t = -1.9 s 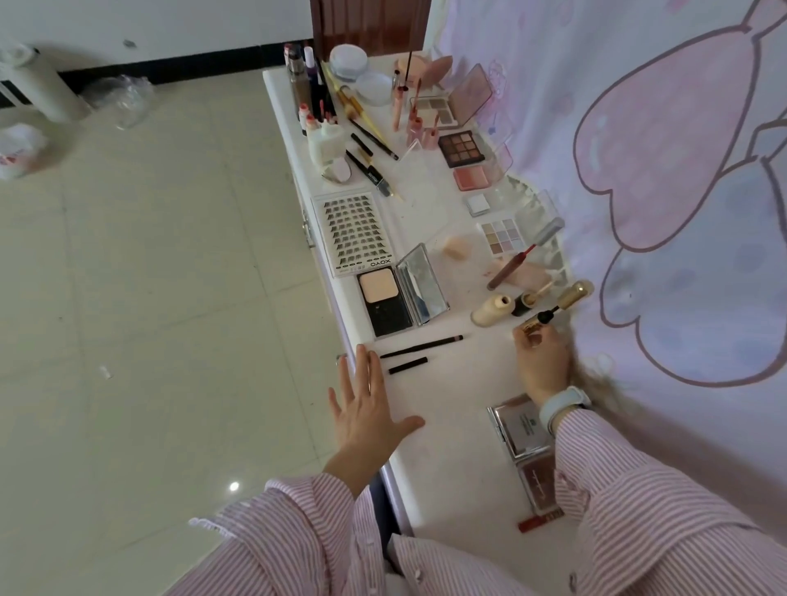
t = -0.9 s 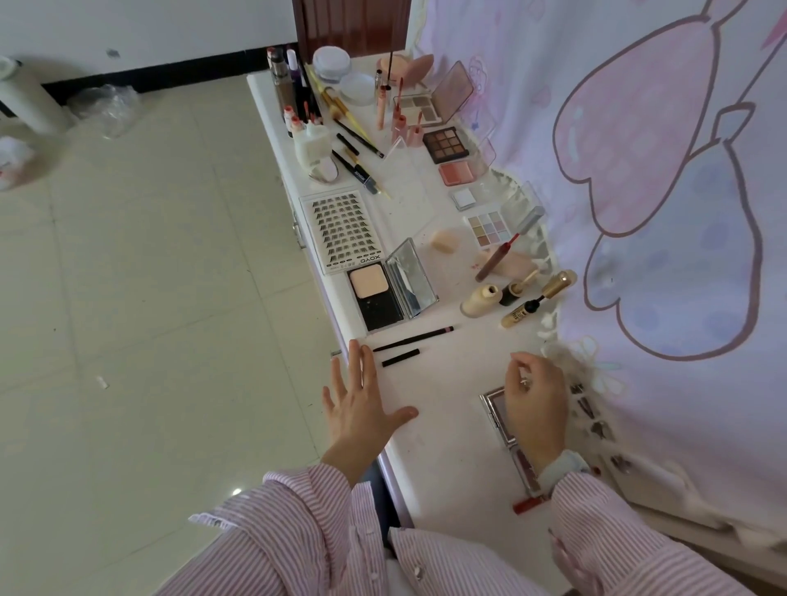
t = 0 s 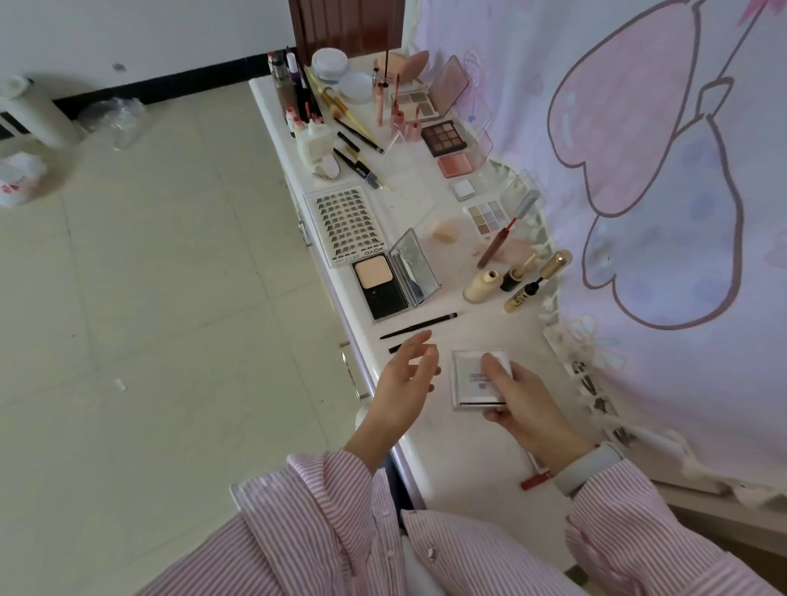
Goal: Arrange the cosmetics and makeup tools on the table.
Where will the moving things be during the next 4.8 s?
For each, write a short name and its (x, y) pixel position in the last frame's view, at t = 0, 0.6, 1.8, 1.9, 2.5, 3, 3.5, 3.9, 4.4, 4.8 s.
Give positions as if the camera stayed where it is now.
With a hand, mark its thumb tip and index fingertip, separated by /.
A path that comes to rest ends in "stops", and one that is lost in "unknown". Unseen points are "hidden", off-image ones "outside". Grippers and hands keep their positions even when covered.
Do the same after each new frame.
silver mirrored highlighter compact: (480, 380) (436, 382) (462, 397) (464, 393) (457, 383) (451, 358) (466, 358) (478, 370) (492, 353) (497, 350)
left hand: (434, 345)/(435, 327) (421, 337)/(440, 353) (466, 416)/(462, 342) (469, 415)/(459, 344) (469, 415)/(454, 343) (475, 399)/(447, 334) (463, 399)/(432, 324) (460, 427)/(471, 377) (463, 413)/(468, 363) (468, 411)/(470, 362)
right hand: (478, 354)/(469, 366) (447, 392)/(437, 365) (463, 390)/(459, 394) (469, 389)/(474, 399) (461, 380)/(448, 377) (463, 351)/(484, 364) (497, 340)/(511, 356) (501, 352)/(517, 377) (530, 334)/(534, 349) (538, 321)/(537, 332)

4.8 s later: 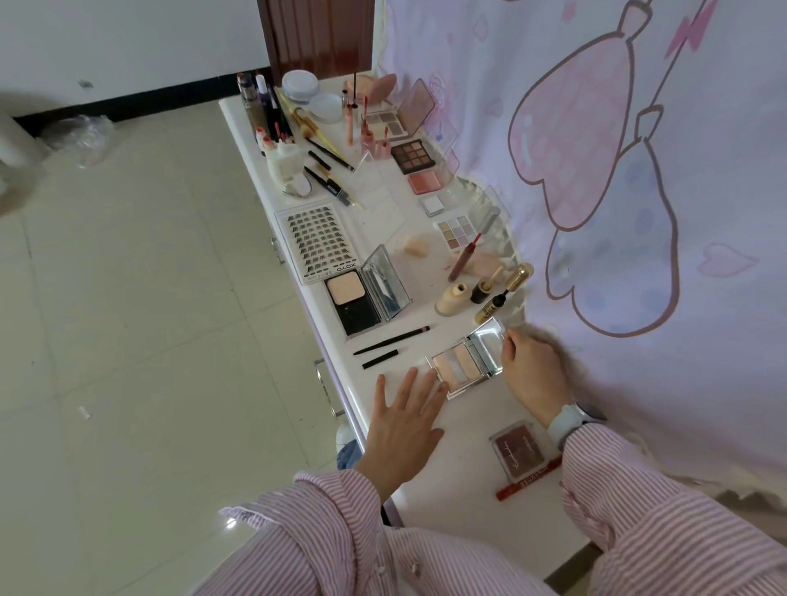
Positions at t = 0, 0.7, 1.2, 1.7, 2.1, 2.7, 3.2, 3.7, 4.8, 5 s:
clear four-shade eyeshadow palette: (518, 451) (512, 473) (494, 520) (444, 542) (396, 495) (331, 456) (424, 456) (480, 465) (488, 427) (488, 427)
red eyeliner pen: (531, 477) (531, 477) (531, 477) (531, 477) (531, 477) (531, 477) (531, 477) (531, 477) (543, 492) (538, 495)
left hand: (443, 424)/(443, 375) (417, 448)/(418, 400) (446, 441)/(458, 454) (411, 433)/(436, 479) (394, 416)/(413, 447) (358, 397)/(384, 404) (429, 426)/(446, 449) (451, 451)/(449, 450) (456, 506)/(438, 442) (453, 506)/(438, 443)
right hand: (506, 332)/(506, 343) (493, 447)/(506, 413) (444, 474)/(470, 403) (439, 491)/(442, 452) (419, 483)/(408, 450) (375, 445)/(370, 432) (433, 454)/(426, 432) (525, 429)/(509, 422) (529, 509)/(512, 478) (517, 496)/(507, 482)

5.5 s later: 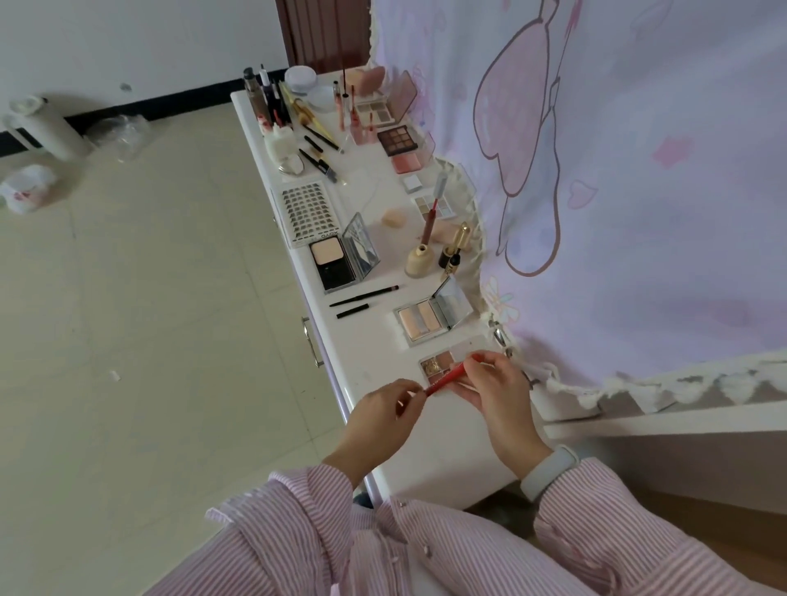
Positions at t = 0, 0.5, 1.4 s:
red eyeliner pen: (448, 377) (439, 391) (390, 346)
left hand: (420, 390)/(423, 387) (422, 398)/(423, 389) (360, 359)/(358, 358)
right hand: (464, 359)/(463, 356) (460, 378)/(453, 378) (409, 369)/(409, 372)

